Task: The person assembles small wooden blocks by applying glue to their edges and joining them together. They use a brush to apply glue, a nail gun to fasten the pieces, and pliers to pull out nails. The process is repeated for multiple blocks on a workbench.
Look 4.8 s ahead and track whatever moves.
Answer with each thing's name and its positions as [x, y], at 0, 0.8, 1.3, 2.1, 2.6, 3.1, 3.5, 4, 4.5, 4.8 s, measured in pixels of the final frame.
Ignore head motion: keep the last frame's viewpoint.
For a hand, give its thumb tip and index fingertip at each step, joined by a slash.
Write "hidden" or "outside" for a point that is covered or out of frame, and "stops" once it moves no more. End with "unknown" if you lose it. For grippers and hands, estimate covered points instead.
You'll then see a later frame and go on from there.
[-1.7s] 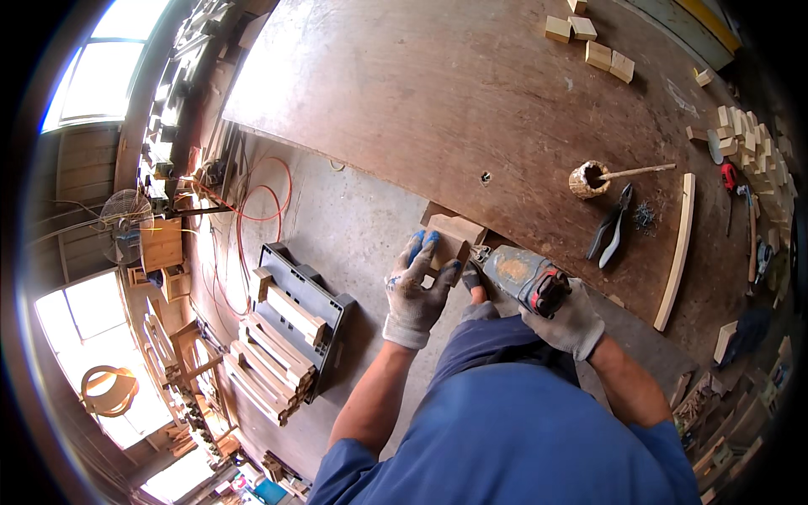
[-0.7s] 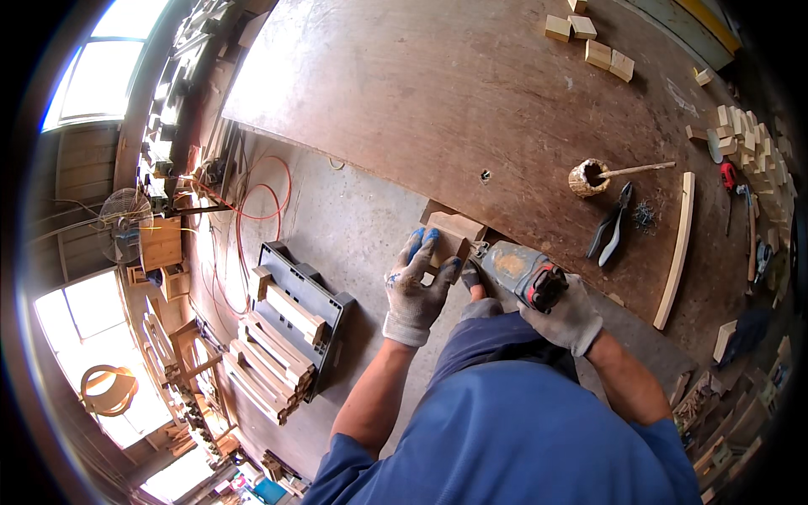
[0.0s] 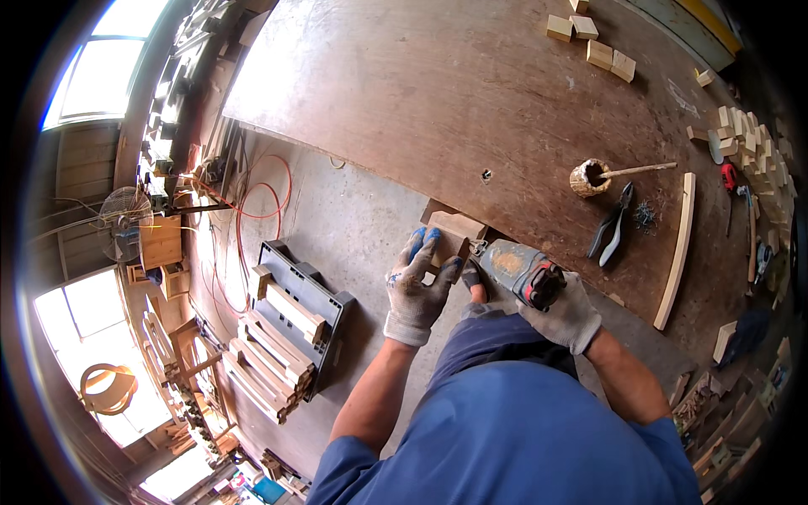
grey and red nail gun: [520, 271] [520, 272] [530, 282] [516, 294] [512, 290] [512, 290] [528, 294] [549, 292] stops
left hand: [455, 265]/[434, 235] [454, 263]/[433, 233] [456, 263]/[435, 234] [433, 253]/[422, 236] [433, 253]/[422, 237] [434, 253]/[422, 237] [433, 253]/[422, 237] [468, 264]/[419, 226] [462, 269]/[420, 232] [463, 271]/[420, 232]
right hand: [519, 302]/[521, 289] [520, 302]/[519, 286] [527, 316]/[529, 297] [518, 325]/[522, 309] [514, 321]/[519, 306] [512, 322]/[518, 302] [526, 328]/[524, 306] [547, 327]/[546, 304] stops

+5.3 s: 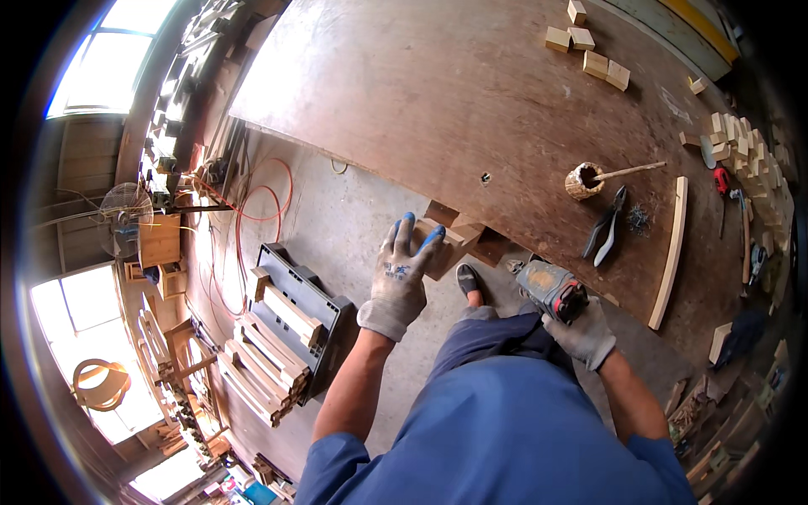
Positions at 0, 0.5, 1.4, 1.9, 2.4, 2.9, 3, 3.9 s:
grey and red nail gun: [549, 287] [543, 283] [503, 273] [496, 273] [496, 273] [500, 278] [500, 284] [492, 292]
left hand: [417, 274]/[439, 231] [436, 277]/[434, 219] [428, 256]/[408, 224] [430, 256]/[411, 227] unknown
right hand: [545, 320]/[549, 304] [541, 317]/[542, 302] [510, 306]/[507, 285] [505, 306]/[498, 283] [502, 306]/[500, 282] [506, 310]/[507, 288] [510, 316]/[508, 295] [502, 323]/[499, 301]

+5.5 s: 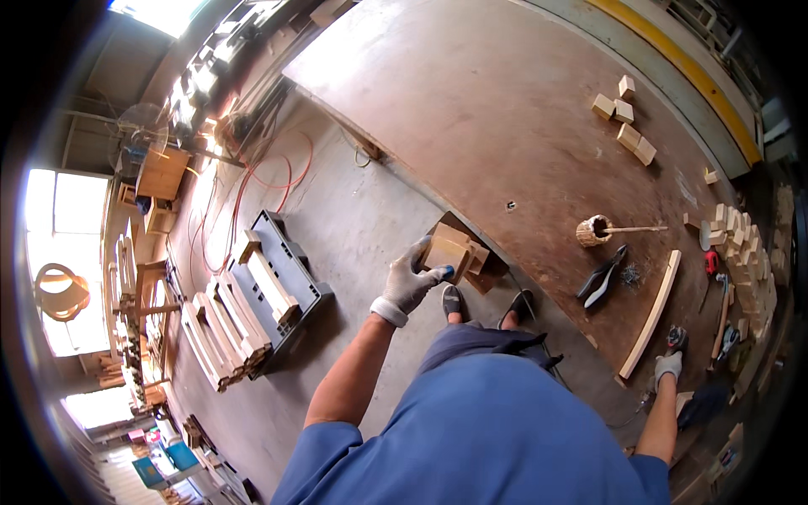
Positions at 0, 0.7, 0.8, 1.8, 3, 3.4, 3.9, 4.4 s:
long wooden leg with end blocks: [452, 254] [471, 256] [471, 256] [485, 253] [397, 267] [473, 285] [467, 261] [444, 248]
left hand: [448, 268]/[432, 241] [480, 277]/[442, 253] [480, 276]/[444, 254] [480, 267]/[456, 251] [341, 237]/[364, 240] [441, 259]/[461, 268] [458, 263]/[479, 261] [427, 242]/[431, 224]
right hand: [661, 358]/[673, 351] [553, 327]/[559, 316] [555, 330]/[561, 318] [578, 366]/[582, 360] [506, 293]/[522, 256] [504, 335]/[541, 250] [474, 286]/[456, 223] [458, 269]/[426, 222]

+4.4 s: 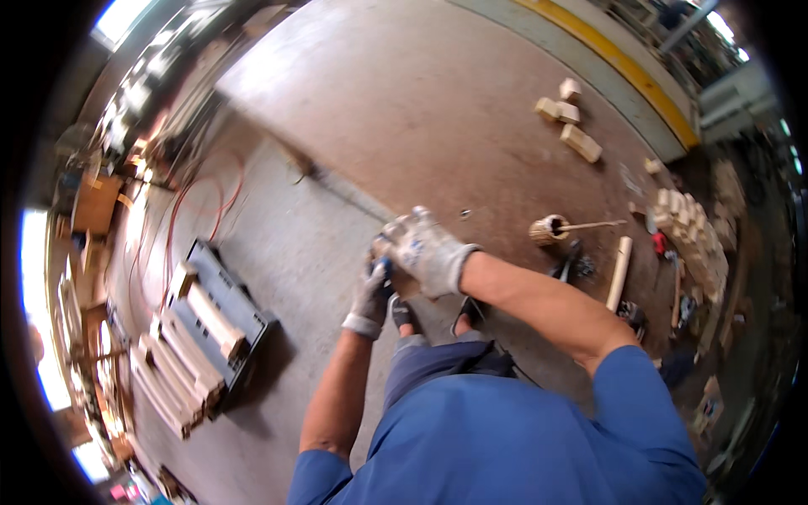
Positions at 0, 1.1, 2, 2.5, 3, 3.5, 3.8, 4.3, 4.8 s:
long wooden leg with end blocks: [401, 265] [396, 250] [418, 246] [419, 248] [421, 248] [414, 257] [418, 256] [423, 258] [426, 258]
long pale wooden strip: [617, 280] [604, 301] [487, 276] [477, 267] [519, 318] [503, 305] [500, 294] [474, 282] [473, 275]
left hand: [384, 261]/[382, 241] [367, 250]/[369, 240] [392, 232]/[383, 221] [397, 233]/[385, 224] [400, 235]/[386, 226] [391, 249]/[372, 243] [398, 255]/[364, 238] [402, 253]/[384, 243] [406, 255]/[391, 242]
right hand: [420, 285]/[381, 240] [603, 299]/[611, 292] [477, 264]/[473, 244] [463, 258]/[460, 234] [518, 321]/[516, 295] [499, 304]/[491, 281] [493, 283]/[486, 263] [463, 267]/[463, 245] [466, 268]/[466, 241]

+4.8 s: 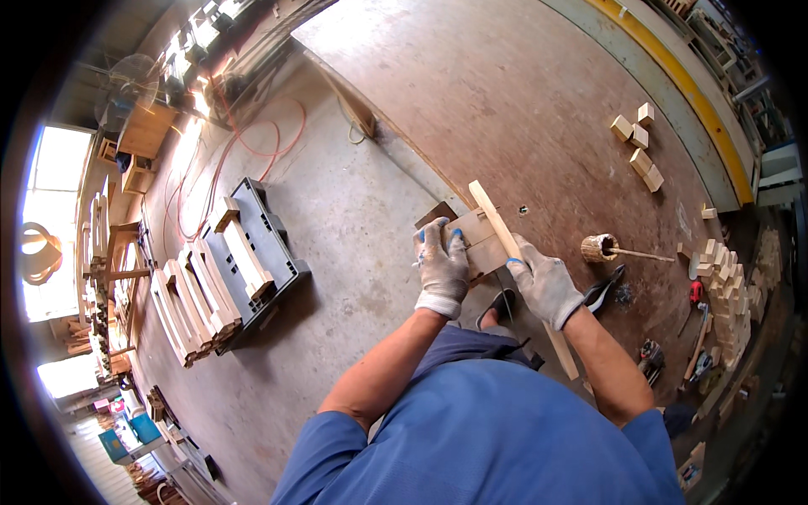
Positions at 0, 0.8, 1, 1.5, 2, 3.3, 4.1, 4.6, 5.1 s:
long pale wooden strip: [524, 273] [607, 349] [628, 366] [644, 341] [644, 336] [650, 334] stops
small square wooden block: [653, 179] [653, 179] [653, 179] [653, 179] [653, 179] [649, 178] [680, 298] [565, 281] [583, 276]
left hand: [458, 237]/[445, 221] [451, 233]/[439, 216] [456, 230]/[446, 201] [472, 263]/[435, 206] [474, 278]/[454, 211] [505, 331]/[497, 306] [552, 321]/[556, 293] [546, 280]/[547, 271] [543, 259]/[564, 257]
right hand: [514, 264]/[518, 238] [599, 346]/[602, 333] [623, 342]/[624, 344] [632, 328]/[642, 325] [638, 330]/[657, 324] [634, 192]/[648, 175] [679, 300]/[657, 289] [592, 281]/[577, 293] [631, 249]/[624, 247]

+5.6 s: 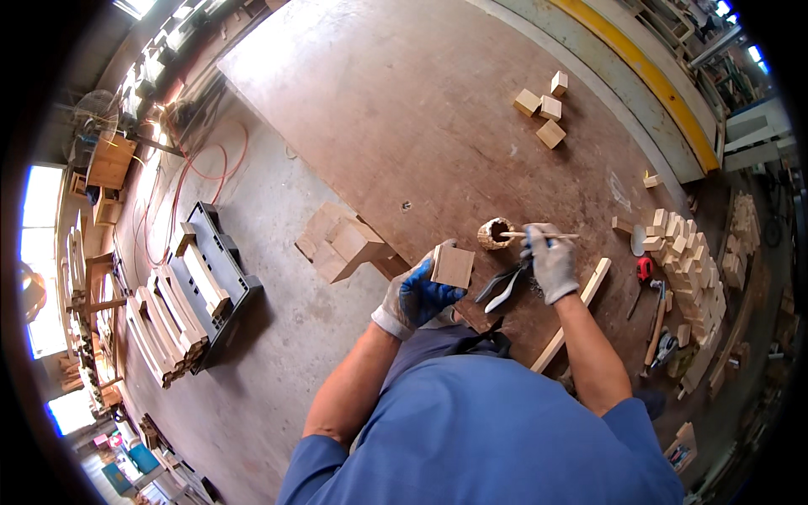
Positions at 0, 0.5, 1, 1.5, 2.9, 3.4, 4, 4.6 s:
small square wooden block: [452, 266] [454, 254] [457, 255] [466, 258] [460, 255] [454, 250] [450, 246] [444, 245]
thin wooden glue brush: [540, 235] [551, 241] [563, 244] [536, 259] [531, 260] [532, 274] [518, 295] [560, 248]
left hand: [426, 257]/[451, 245] [429, 243]/[450, 238] [436, 239]/[458, 236] [444, 239]/[469, 239] [438, 238]/[462, 234] [431, 234]/[457, 232] [426, 231]/[452, 227] [421, 230]/[448, 224]
right hand: [533, 229]/[526, 230] [559, 228]/[547, 233] [589, 235]/[572, 236] [560, 246]/[543, 246] [550, 256]/[538, 250] [544, 279]/[536, 273] [530, 295]/[520, 290] [568, 256]/[559, 246]

